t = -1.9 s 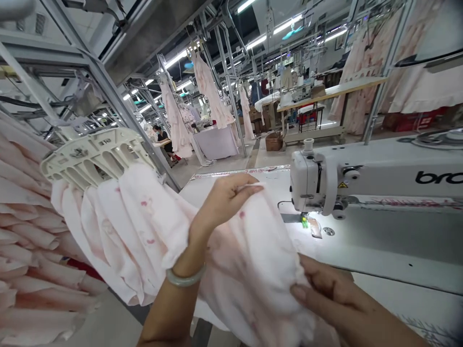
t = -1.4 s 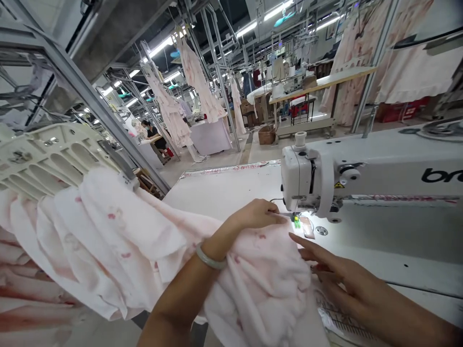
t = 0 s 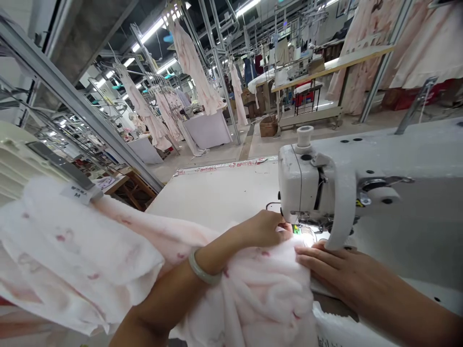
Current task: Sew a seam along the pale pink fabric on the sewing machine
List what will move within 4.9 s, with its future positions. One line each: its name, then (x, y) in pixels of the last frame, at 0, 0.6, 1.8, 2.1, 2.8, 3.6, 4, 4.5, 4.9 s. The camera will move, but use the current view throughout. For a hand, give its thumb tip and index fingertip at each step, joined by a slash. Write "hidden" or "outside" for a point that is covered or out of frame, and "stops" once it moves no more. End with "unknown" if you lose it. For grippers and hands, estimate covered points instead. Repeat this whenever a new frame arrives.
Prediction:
pale pink printed garment: (242, 280) (234, 291) (239, 292) (231, 297) (235, 294) (216, 272) (218, 269) (214, 251) (215, 266)
left hand: (287, 235)/(285, 241) (293, 245)/(292, 249) (290, 246)/(287, 243) (289, 240)/(290, 240) (286, 234)/(285, 236) (286, 274)/(294, 277) (298, 301)/(309, 295) (296, 260)/(298, 256) (288, 289)/(297, 255)
right hand: (328, 269)/(295, 261) (319, 275)/(303, 274) (318, 277)/(305, 273) (318, 269)/(302, 265) (315, 261)/(299, 256) outside outside unknown

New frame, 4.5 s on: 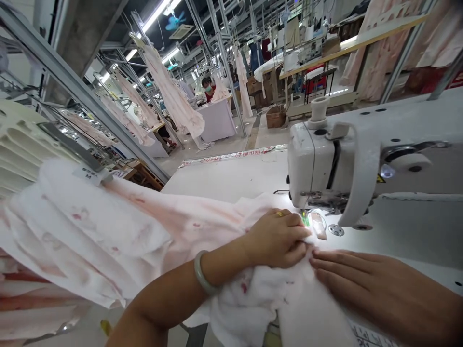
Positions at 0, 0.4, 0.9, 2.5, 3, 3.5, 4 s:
pale pink printed garment: (221, 236) (222, 249) (223, 238) (227, 236) (225, 238) (221, 229) (226, 229)
left hand: (304, 245)/(307, 242) (296, 272)/(305, 240) (291, 241)/(291, 236) (290, 268)/(298, 270) (297, 268)/(311, 269) (293, 246)/(304, 248) (302, 241)/(301, 250)

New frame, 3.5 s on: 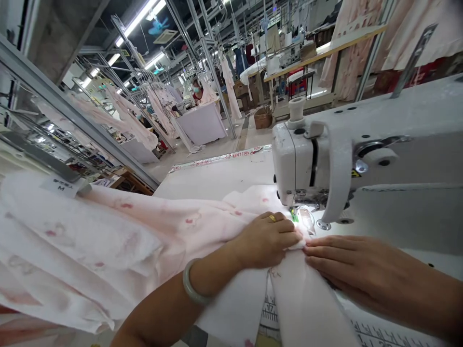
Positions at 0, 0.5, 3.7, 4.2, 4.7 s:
pale pink printed garment: (213, 233) (217, 234) (215, 258) stops
left hand: (285, 244)/(295, 246) (292, 239)/(293, 247) outside outside outside

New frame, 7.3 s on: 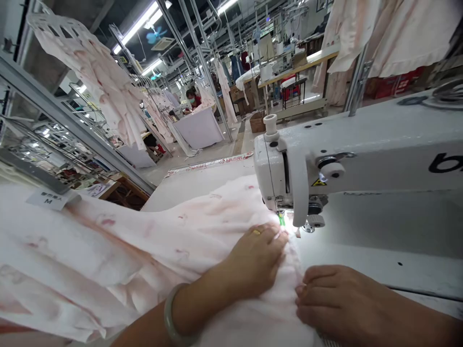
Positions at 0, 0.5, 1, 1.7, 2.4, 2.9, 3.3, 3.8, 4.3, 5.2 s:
pale pink printed garment: (206, 236) (209, 236) (207, 239) (205, 232) (206, 230) (207, 232) (204, 233) (204, 226) stops
left hand: (285, 251)/(291, 238) (279, 256)/(292, 242) (278, 253)/(292, 250) (277, 248)/(269, 260) (275, 244)/(275, 255) (286, 258)/(288, 255) (286, 258)/(290, 256) (277, 240)/(286, 239) (282, 237)/(282, 237) (281, 232)/(281, 235)
right hand: (312, 305)/(296, 328) (301, 287)/(287, 302) (299, 259)/(293, 277) (297, 243)/(294, 252) (303, 264)/(299, 275) (304, 267)/(304, 280) (302, 253)/(290, 252) (304, 237)/(300, 242) (301, 244)/(289, 245) (302, 246)/(293, 249)

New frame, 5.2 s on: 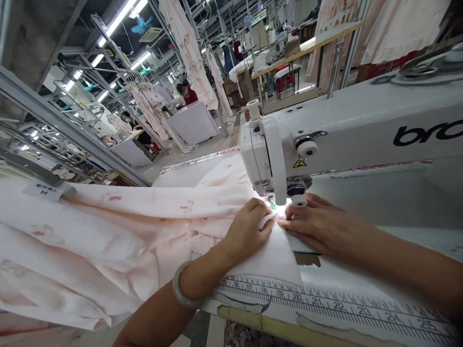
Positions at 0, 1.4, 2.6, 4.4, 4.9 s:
left hand: (272, 217)/(271, 219) (267, 220)/(273, 219) (261, 229)/(268, 227) (278, 236)/(275, 239) (272, 237)/(273, 239)
right hand: (289, 226)/(282, 231) (291, 228)/(277, 227) (289, 253)/(270, 256) (291, 244)/(285, 252) (288, 240)/(279, 245)

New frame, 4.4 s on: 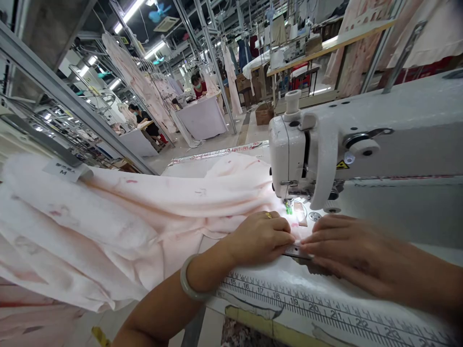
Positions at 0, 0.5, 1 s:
left hand: (293, 241)/(288, 244) (286, 241)/(286, 244) (283, 225)/(289, 224)
right hand: (314, 252)/(304, 260) (308, 247)/(295, 250) (304, 242)/(292, 229)

